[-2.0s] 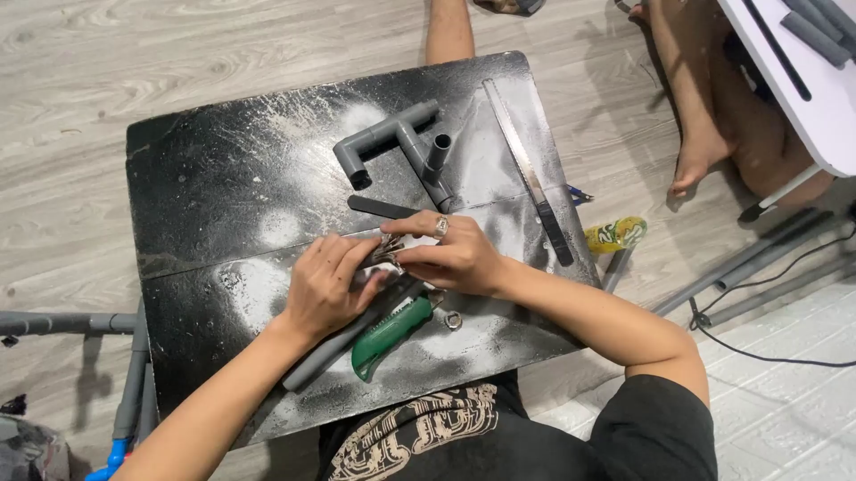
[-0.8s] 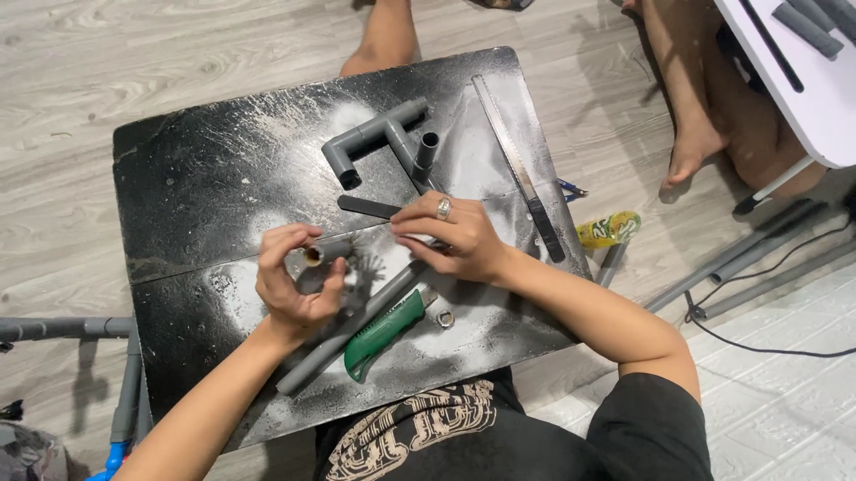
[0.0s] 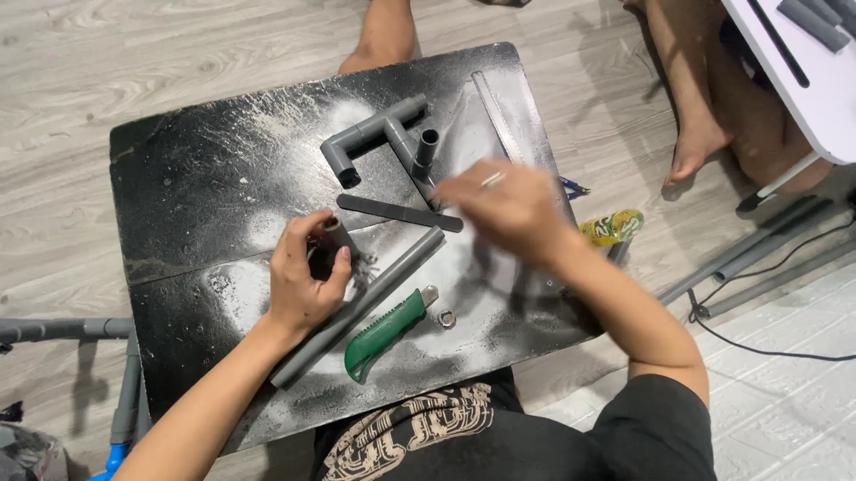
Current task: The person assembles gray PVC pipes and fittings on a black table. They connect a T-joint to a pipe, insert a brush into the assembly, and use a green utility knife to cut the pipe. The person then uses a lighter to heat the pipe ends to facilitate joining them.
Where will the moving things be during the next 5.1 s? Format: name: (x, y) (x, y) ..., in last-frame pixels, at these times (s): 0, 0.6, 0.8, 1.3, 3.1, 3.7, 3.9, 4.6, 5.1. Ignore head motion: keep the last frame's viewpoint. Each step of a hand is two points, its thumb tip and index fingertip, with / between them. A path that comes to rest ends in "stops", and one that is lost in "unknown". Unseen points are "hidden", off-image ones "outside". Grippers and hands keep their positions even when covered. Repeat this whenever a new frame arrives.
narrow gray pipe piece with frayed end: (337, 240) (348, 244) (349, 243) (349, 244) (340, 245) (316, 270) (335, 268) (338, 268) (346, 277)
gray pipe collar with flared bristles: hidden hidden hidden hidden hidden (398, 244) (390, 254) (385, 253) (378, 261)
left hand: (346, 244)/(332, 213) (348, 246)/(334, 210) (347, 246)/(335, 209) (348, 246)/(338, 208) (332, 251)/(326, 237) (341, 264)/(314, 239) (355, 268)/(343, 249) (362, 268)/(345, 240) (371, 278)/(354, 249)
right hand: (449, 186)/(441, 190) (721, 83)/(715, 90) (720, 81)/(739, 51) (703, 76)/(717, 55) (750, 57)/(741, 41) (393, 275)/(402, 229) (387, 279)/(377, 229) (380, 270)/(377, 227) (380, 275)/(393, 255)

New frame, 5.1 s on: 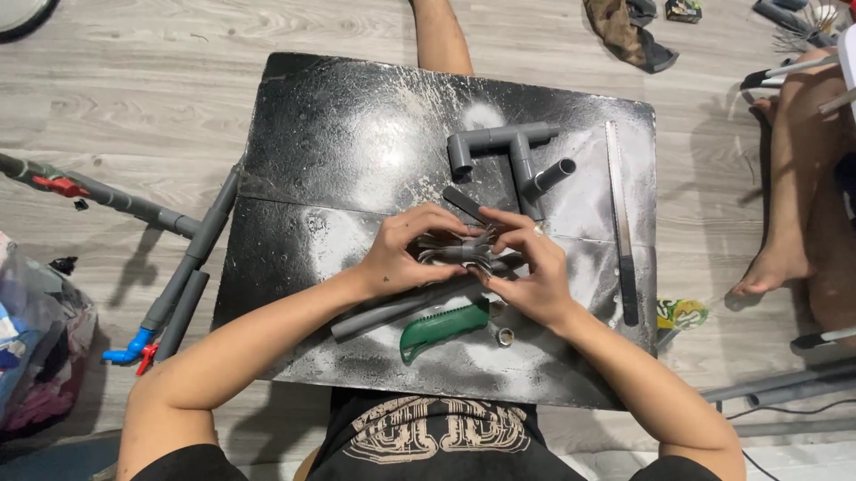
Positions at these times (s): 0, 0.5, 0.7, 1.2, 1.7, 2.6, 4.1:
narrow gray pipe piece with frayed end: (448, 253) (450, 252) (495, 242) (493, 238) (503, 237) (463, 235) (482, 251)
gray pipe collar with flared bristles: (481, 250) (475, 250) (481, 246) (484, 244) (489, 248) (463, 247) (597, 162)
left hand: (469, 262)/(468, 230) (467, 261)/(468, 237) (463, 263)/(463, 217) (457, 250)/(466, 215) (459, 251)/(465, 214) (467, 262)/(467, 204) (544, 188)/(560, 145)
right hand: (477, 263)/(499, 249) (483, 261)/(485, 239) (492, 250)/(499, 230) (490, 247)/(499, 223) (497, 245)/(495, 224) (459, 286)/(472, 217) (575, 176)/(634, 110)

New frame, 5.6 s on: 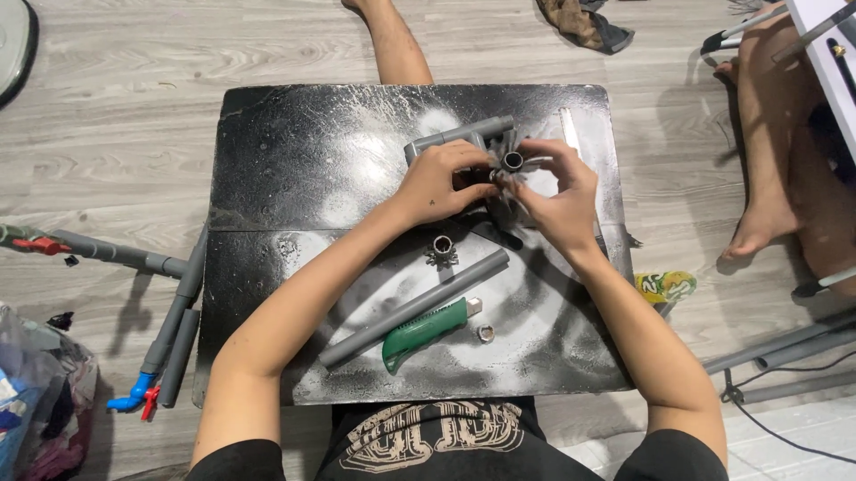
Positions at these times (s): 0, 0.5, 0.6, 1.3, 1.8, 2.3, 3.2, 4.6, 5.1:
gray pipe collar with flared bristles: (514, 164) (532, 172) (532, 172) (513, 167) (512, 169) (520, 167) (517, 174) hidden hidden
right hand: (496, 178)/(519, 138) (532, 188)/(543, 135) (532, 178)/(535, 114) (495, 167)/(496, 131) (499, 168)/(498, 125) (493, 165)/(503, 141) (494, 170)/(493, 142) (502, 159)/(505, 169) (496, 165)/(500, 168)

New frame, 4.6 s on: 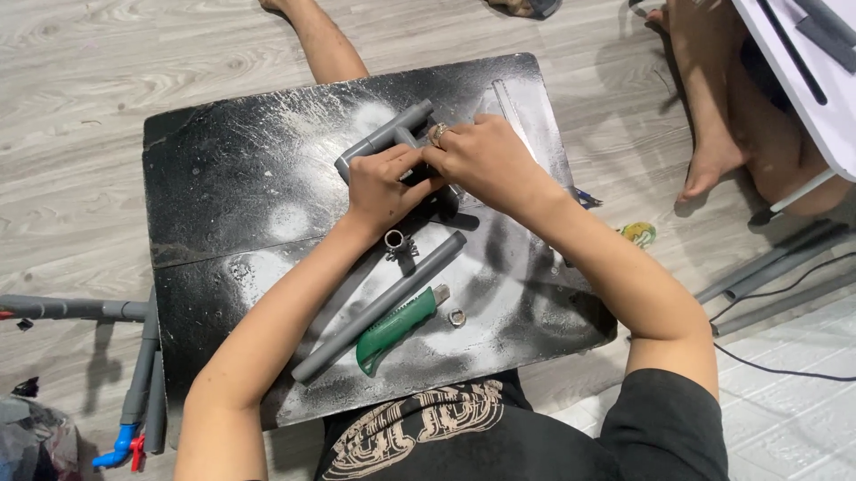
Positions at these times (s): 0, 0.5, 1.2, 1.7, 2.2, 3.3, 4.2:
gray PVC assembly of T-joints and elbow: (401, 134) (394, 137) (381, 207) (383, 210) (390, 212) (388, 208) outside
short gray PVC sleeve: hidden hidden hidden hidden (413, 147) (407, 155) (425, 75)
left hand: (446, 173)/(428, 164) (444, 175)/(427, 161) (419, 169)/(393, 173) (418, 159)/(399, 169) (422, 177)/(400, 174) (403, 203)/(391, 172) (335, 110)/(360, 104)
right hand: (436, 147)/(442, 157) (433, 154)/(438, 156) (403, 150)/(397, 142) (403, 148)/(393, 137) (387, 147)/(403, 136) (404, 161)/(416, 137) (361, 88)/(368, 74)

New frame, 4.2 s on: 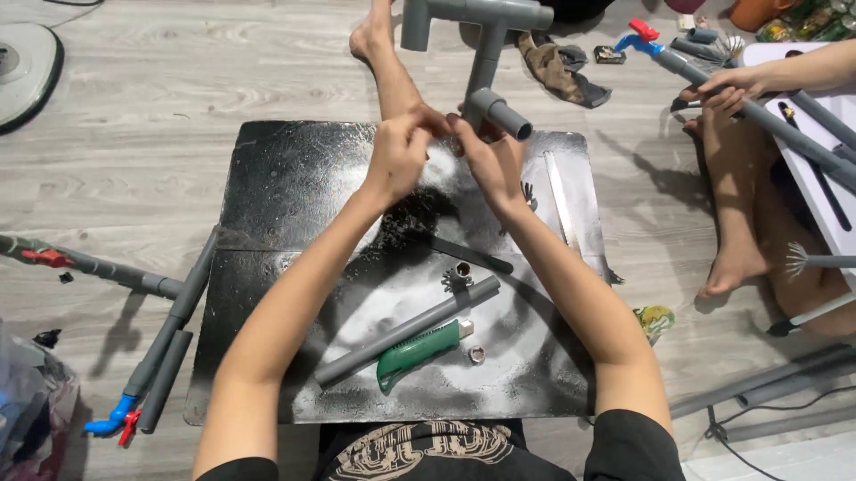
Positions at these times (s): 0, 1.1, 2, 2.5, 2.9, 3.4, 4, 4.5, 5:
gray PVC assembly of T-joints and elbow: (492, 27) (392, 33) (375, 56) (372, 48) (349, 50) (346, 54) (376, 52) (341, 49) (378, 51)
long straight gray PVC pipe: (408, 331) (408, 331) (408, 331) (408, 331) (408, 331) (409, 326) (530, 159) (511, 232) (556, 148)
short gray PVC sleeve: (510, 120) (432, 113) (439, 100) (443, 94) (425, 81) (422, 83) (453, 124) (466, 158) (479, 192)
left hand: (426, 133)/(448, 133) (399, 68)/(391, 16) (422, 79)/(396, 34) (408, 74)/(397, 31) (388, 63)/(376, 26) (385, 65)/(391, 42) (428, 78)/(425, 79) (396, 76)/(388, 63) (434, 131)/(430, 83)
right hand: (452, 120)/(458, 110) (414, 188)/(414, 185) (425, 73)/(442, 73) (458, 74)/(472, 94) (482, 82)/(495, 83) (390, 334)/(375, 320) (474, 132)/(472, 94) (482, 234)/(482, 239) (491, 133)/(507, 118)

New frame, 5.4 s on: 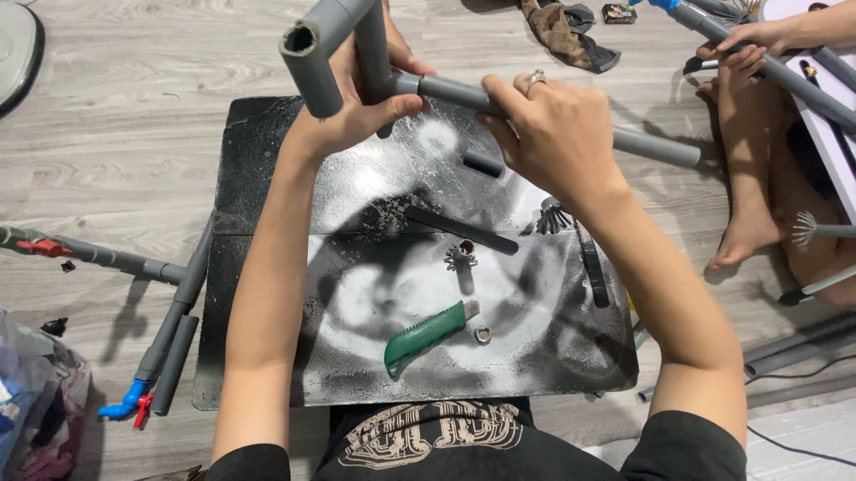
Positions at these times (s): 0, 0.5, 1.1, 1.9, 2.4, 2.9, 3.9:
gray PVC assembly of T-joints and elbow: (357, 20) (343, 31) (283, 35) (260, 41) (304, 38) (368, 30) (368, 37)
long straight gray PVC pipe: (559, 122) (537, 122) (475, 134) (472, 125) (598, 64) (576, 96) (530, 129)
short gray PVC sleeve: (483, 163) (483, 163) (529, 113) (555, 260) (547, 266) stops
left hand: (426, 104)/(408, 62) (420, 103)/(396, 54) (380, 112)/(362, 37) (367, 85)/(350, 35) (411, 80)/(391, 42) (428, 124)/(406, 37) (422, 124)/(405, 20)
right hand: (484, 104)/(495, 76) (472, 114)/(480, 78) (528, 134)/(526, 100) (536, 285)/(559, 234) (712, 73)/(714, 55) (459, 86)/(469, 63) (460, 127)/(506, 110)

